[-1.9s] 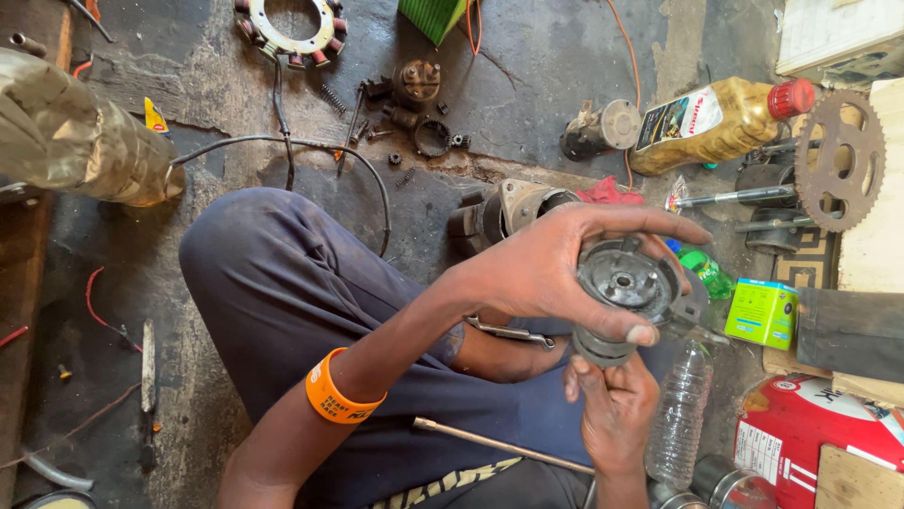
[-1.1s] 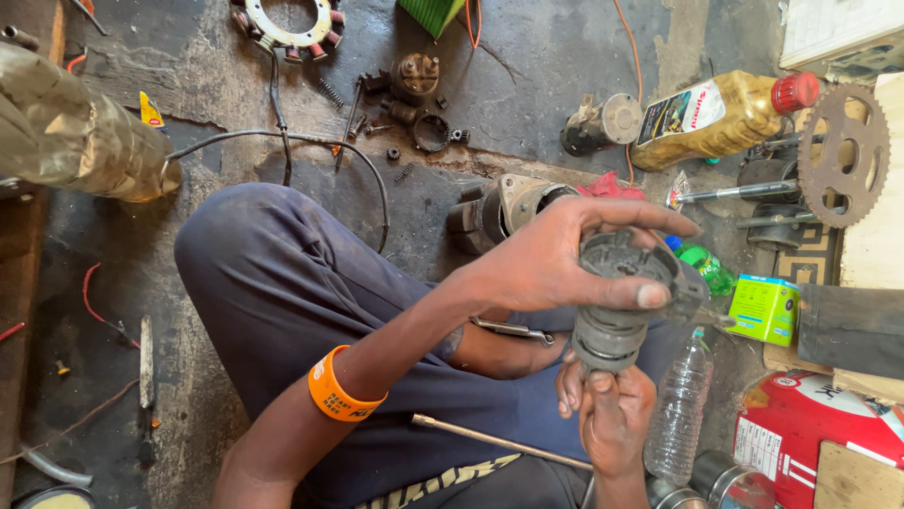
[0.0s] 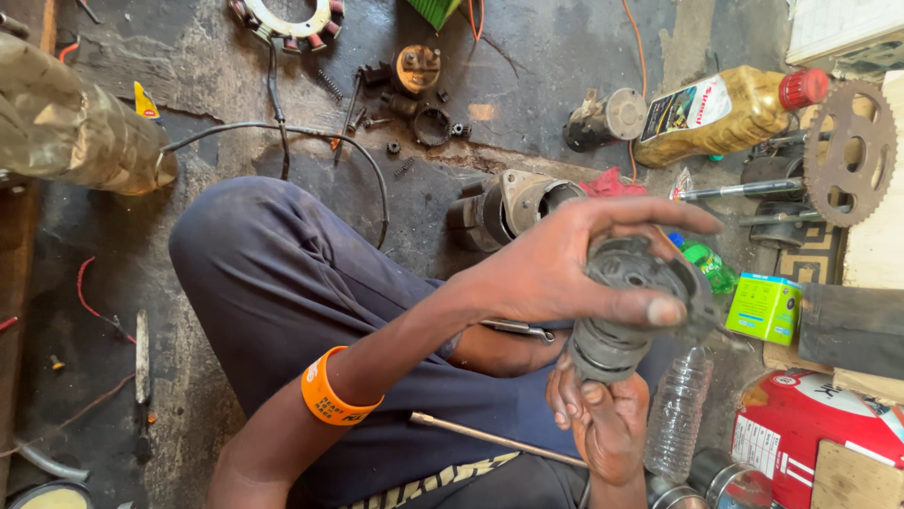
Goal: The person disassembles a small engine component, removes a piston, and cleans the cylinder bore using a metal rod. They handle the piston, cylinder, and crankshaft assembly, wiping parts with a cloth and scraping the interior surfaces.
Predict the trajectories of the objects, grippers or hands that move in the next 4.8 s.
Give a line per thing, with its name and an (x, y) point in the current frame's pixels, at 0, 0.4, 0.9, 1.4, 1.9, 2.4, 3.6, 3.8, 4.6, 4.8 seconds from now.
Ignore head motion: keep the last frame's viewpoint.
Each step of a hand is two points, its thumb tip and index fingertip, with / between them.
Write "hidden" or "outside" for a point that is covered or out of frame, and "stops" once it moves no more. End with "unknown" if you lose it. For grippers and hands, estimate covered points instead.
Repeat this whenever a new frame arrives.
dark starter drive gear assembly: (621, 308) (626, 305) (630, 308) (637, 313) (637, 316) (632, 317) (637, 298) (618, 296) (618, 321) (628, 348)
left hand: (666, 321)/(697, 239) (677, 328)/(704, 246) (673, 331)/(701, 249) (668, 340)/(699, 266) (687, 323)/(706, 253) (687, 285)/(691, 245) (684, 266)/(687, 244) (669, 245)/(660, 221) (639, 386)/(702, 266) (637, 426)/(713, 302)
right hand: (597, 381)/(567, 367) (591, 379)/(572, 361) (580, 372)/(585, 371) (584, 382)/(594, 383) (595, 392)/(595, 392) (611, 399)/(606, 416) (634, 380)/(620, 391) (623, 376)/(589, 381) (584, 394)/(561, 390) (574, 406)/(547, 382)

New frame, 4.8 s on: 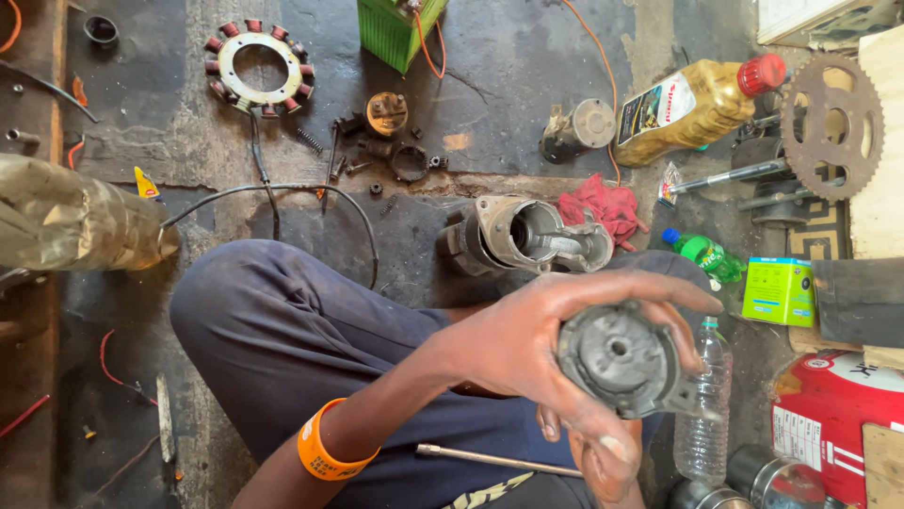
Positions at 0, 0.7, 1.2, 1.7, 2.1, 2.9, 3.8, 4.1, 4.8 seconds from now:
dark starter drive gear assembly: (617, 361) (616, 353) (613, 362) (596, 353) (594, 338) (583, 310) (582, 306) (600, 303) (619, 301)
left hand: (611, 443)/(672, 312) (634, 439)/(674, 299) (617, 420)/(667, 326) (610, 304)/(639, 308) (599, 258)/(630, 283) (568, 230)/(596, 238) (586, 248)/(601, 249) (615, 319)/(625, 240) (623, 311)/(643, 256)
right hand: (582, 423)/(555, 400) (588, 418)/(564, 422) (614, 433)/(582, 456) (629, 427)/(573, 447) (626, 417)/(576, 440) (586, 378)/(598, 345) (601, 365)/(563, 380) (632, 364)/(589, 382) (636, 368)/(588, 374)

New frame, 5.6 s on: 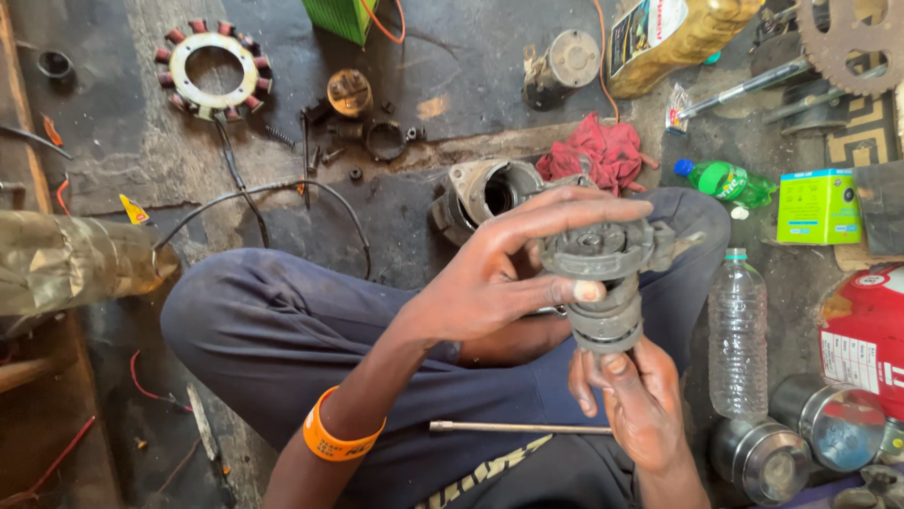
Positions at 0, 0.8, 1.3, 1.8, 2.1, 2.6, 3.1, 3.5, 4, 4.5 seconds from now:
dark starter drive gear assembly: (600, 279) (591, 286) (583, 304) (575, 283) (572, 287) (573, 276) (578, 275) (583, 287) (593, 280) (599, 294)
left hand: (591, 307)/(618, 228) (598, 349)/(629, 208) (590, 377)/(632, 243) (599, 339)/(619, 218) (586, 313)/(577, 232) (596, 259)/(579, 207) (579, 220)/(602, 201) (580, 237)/(623, 202) (614, 316)/(622, 218) (604, 304)/(600, 252)
right hand: (619, 354)/(590, 363) (603, 360)/(585, 328) (603, 368)/(589, 400) (598, 362)/(576, 385) (617, 354)/(602, 402) (609, 340)/(572, 355) (626, 320)/(585, 364) (620, 336)/(570, 358) (611, 342)/(581, 357) (620, 347)/(587, 359)

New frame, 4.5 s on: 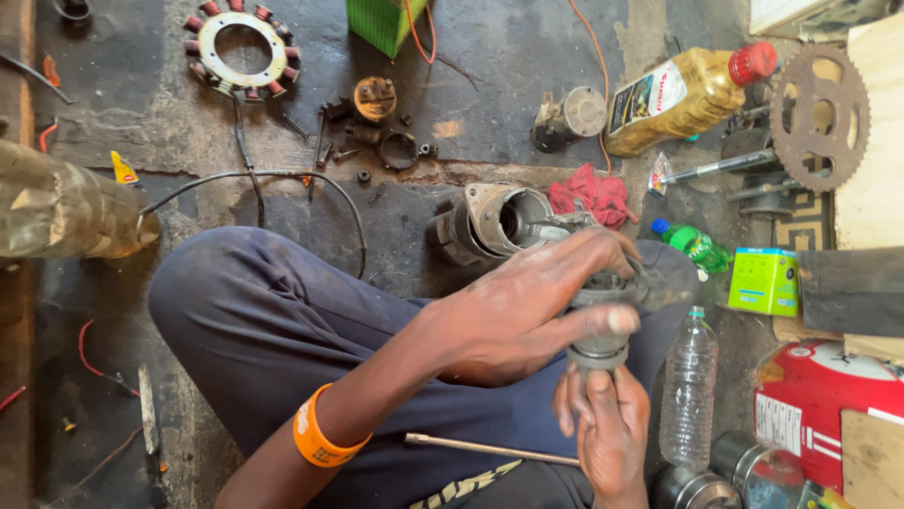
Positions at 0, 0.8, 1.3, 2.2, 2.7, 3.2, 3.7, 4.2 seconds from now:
dark starter drive gear assembly: (602, 318) (600, 305) (596, 294) (578, 287) (559, 273) (538, 242) (413, 220) (391, 228)
left hand: (621, 324)/(615, 278) (610, 264)/(604, 245) (603, 256)/(592, 237) (588, 246)/(572, 222) (580, 248)/(568, 225) (561, 204)/(546, 177) (442, 157)/(418, 155) (421, 173)/(395, 170)
right hand: (610, 372)/(573, 382) (635, 356)/(580, 374) (640, 346)/(592, 374) (599, 343)/(565, 349) (579, 323)/(536, 331) (564, 291)/(538, 307) (417, 271)/(414, 262) (396, 270)/(390, 265)

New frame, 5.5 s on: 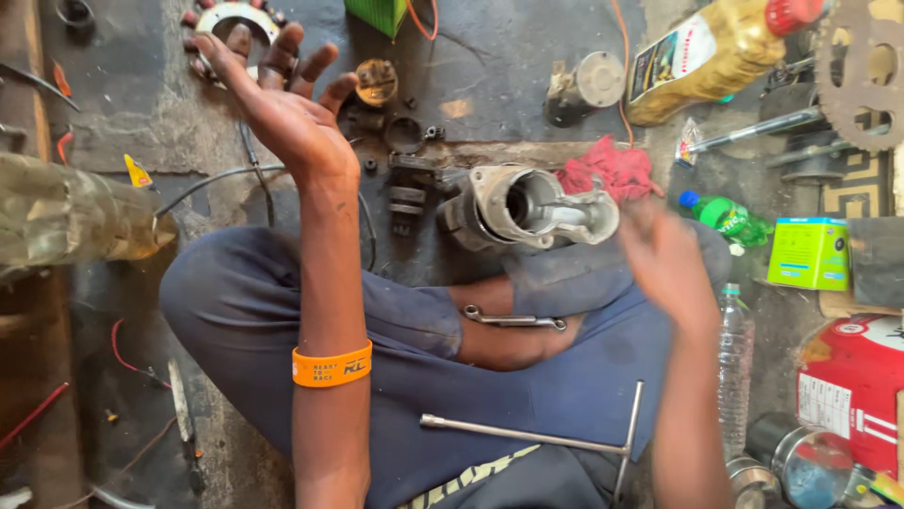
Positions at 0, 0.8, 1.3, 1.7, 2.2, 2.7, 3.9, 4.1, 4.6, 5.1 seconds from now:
red cloth rag: (609, 170) (675, 176) (635, 185) (599, 181) (595, 196) (600, 207) stops
cast aluminium housing: (541, 206) (541, 206) (541, 206) (541, 206) (541, 206) (541, 206) (860, 299) (855, 307) (597, 129) (543, 118)
dark cylindrical motor body with grey end cap: (585, 88) (585, 88) (585, 88) (585, 88) (596, 110) (603, 69) (428, 131) (429, 135) (426, 134) (488, 129)
left hand: (206, 62)/(233, 28) (734, 185)/(681, 129) (700, 183)/(659, 143) (702, 246)/(672, 231) (581, 133)/(624, 84) (599, 116)/(594, 15) (458, 159)/(407, 98) (459, 160)/(408, 99) (463, 154)/(401, 95) (476, 129)/(451, 111)
right hand: (610, 230)/(620, 212) (696, 163)/(658, 157) (680, 178)/(644, 149) (610, 178)/(613, 178) (636, 155)/(619, 160) (665, 215)/(650, 164) (795, 337)/outside (792, 335)/outside (590, 135)/(630, 112) (592, 136)/(612, 107)

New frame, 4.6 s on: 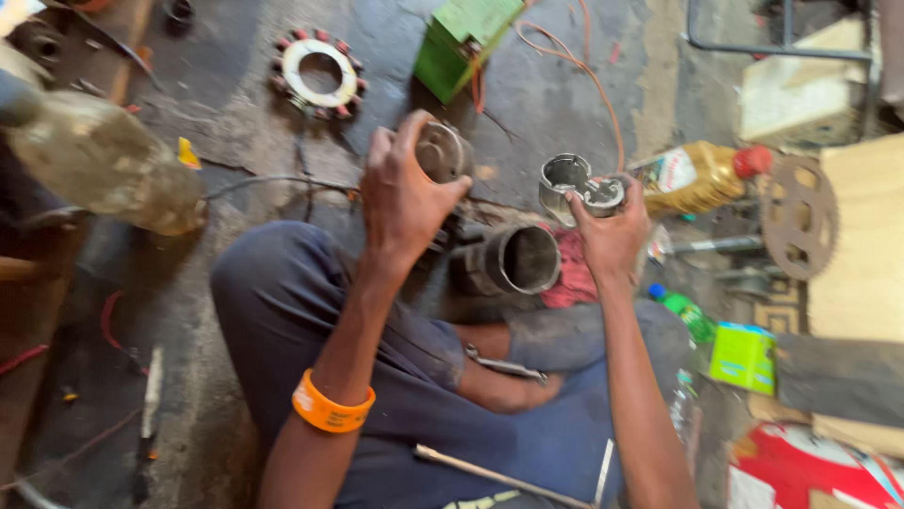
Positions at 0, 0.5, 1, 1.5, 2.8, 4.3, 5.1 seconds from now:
cast aluminium housing: (581, 188) (539, 166) stops
dark cylindrical motor body with grey end cap: (438, 153) (492, 163) (536, 225) (524, 244) (495, 242) (521, 280) (531, 281)
round metal cover plate with centre hole: hidden hidden (579, 238) (536, 256) (637, 237) (573, 220) (570, 222)
left hand: (466, 179)/(425, 113) (484, 158)/(462, 141) (493, 184)/(523, 213) (482, 191)/(522, 228) (468, 187)/(520, 217) (503, 218)/(542, 257) (512, 220)/(540, 259)
right hand: (571, 195)/(607, 183) (574, 196)/(594, 176) (527, 259)/(600, 209) (521, 282)/(585, 232) (674, 244)/(636, 238) (597, 227)/(573, 219) (597, 224)/(569, 216)

